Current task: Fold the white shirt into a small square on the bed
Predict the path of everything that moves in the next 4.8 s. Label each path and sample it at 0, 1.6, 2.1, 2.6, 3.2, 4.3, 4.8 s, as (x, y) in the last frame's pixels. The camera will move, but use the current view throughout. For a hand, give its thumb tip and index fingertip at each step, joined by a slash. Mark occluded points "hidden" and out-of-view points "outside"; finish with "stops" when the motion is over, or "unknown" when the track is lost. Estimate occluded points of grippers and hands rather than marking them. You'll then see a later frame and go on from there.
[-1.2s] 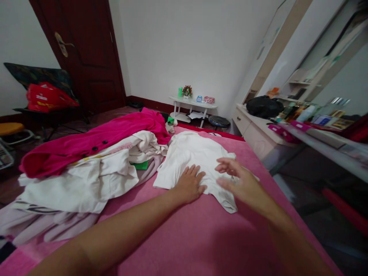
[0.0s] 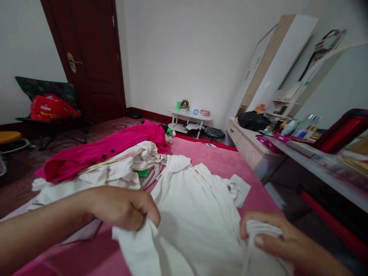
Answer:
white long-sleeved shirt: (195, 215) (203, 216) (209, 186) (206, 185) (206, 192) (208, 181) (202, 187)
left hand: (130, 241)/(137, 258) (178, 176)/(183, 177) (180, 186)/(184, 176) (157, 206)/(168, 206) (147, 219)/(152, 233) (202, 167)/(199, 160) (195, 161)/(195, 157)
right hand: (254, 263)/(241, 252) (248, 180)/(247, 182) (246, 185)/(249, 182) (255, 231)/(234, 215) (278, 246)/(287, 252) (222, 159)/(221, 153) (201, 172)/(202, 161)

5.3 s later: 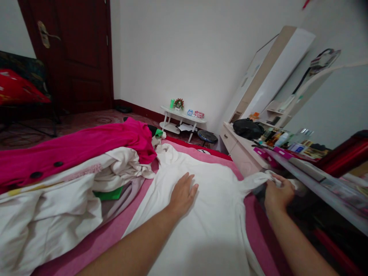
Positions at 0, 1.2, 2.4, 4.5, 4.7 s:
white long-sleeved shirt: (201, 207) (201, 201) (195, 200) (194, 230) (195, 233)
left hand: (196, 185)/(194, 176) (195, 196)/(198, 188) (185, 157)/(184, 152) unknown
right hand: (267, 180)/(268, 175) (222, 174)/(226, 171) (210, 169)/(211, 166) outside outside

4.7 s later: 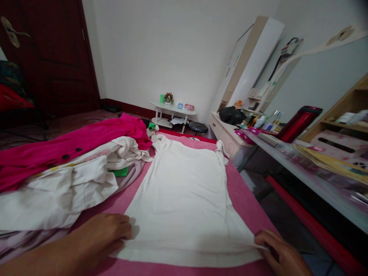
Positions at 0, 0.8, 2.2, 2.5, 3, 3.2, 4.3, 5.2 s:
white long-sleeved shirt: (186, 190) (190, 190) hidden (182, 180) (185, 187) (184, 188) (183, 186) (187, 188)
right hand: (262, 248)/(258, 251) (232, 234)/(226, 216) (187, 167)/(189, 161) (188, 167)/(189, 161) (193, 166)/(193, 161) (194, 164)/(202, 156) (214, 150)/(215, 148) (192, 155)/(193, 156)

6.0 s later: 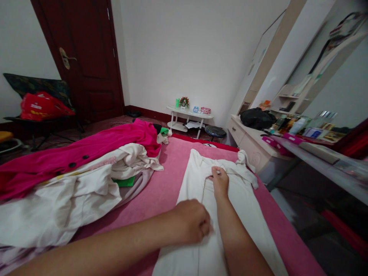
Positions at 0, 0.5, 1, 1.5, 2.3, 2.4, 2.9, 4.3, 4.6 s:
white long-sleeved shirt: (210, 203) (212, 205) (211, 202) (210, 198) (204, 197) (203, 198) (204, 208) hidden hidden
left hand: (200, 229)/(205, 233) (195, 189)/(199, 181) (195, 191)/(199, 181) (194, 191)/(199, 181) (194, 192)/(203, 185) (190, 189)/(201, 185) (185, 180)/(193, 175) (189, 185)/(197, 185) (192, 180)/(196, 178)
right hand: (214, 168)/(213, 168) (234, 171)/(234, 166) unknown

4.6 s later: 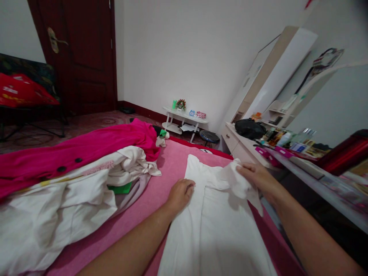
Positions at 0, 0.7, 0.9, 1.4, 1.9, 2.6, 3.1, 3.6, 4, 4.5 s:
left hand: (191, 188)/(196, 186) (189, 191)/(194, 185) (189, 192)/(194, 186) (192, 194)/(197, 191) (191, 195)/(197, 193) (190, 195)/(196, 192) (190, 195)/(196, 193) (191, 194)/(196, 193) (191, 192)/(195, 186) (212, 172)/(202, 172)

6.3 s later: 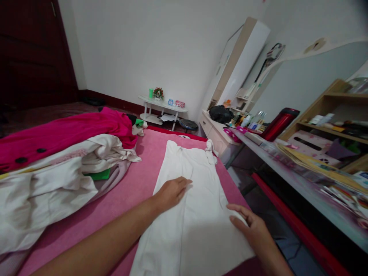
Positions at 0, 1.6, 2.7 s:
white long-sleeved shirt: (193, 199) (189, 179) (179, 182)
left hand: (186, 189)/(194, 183) (187, 197)/(193, 186) (206, 198)/(209, 189)
right hand: (229, 216)/(226, 209) (222, 142)/(221, 144) (200, 216)/(206, 191)

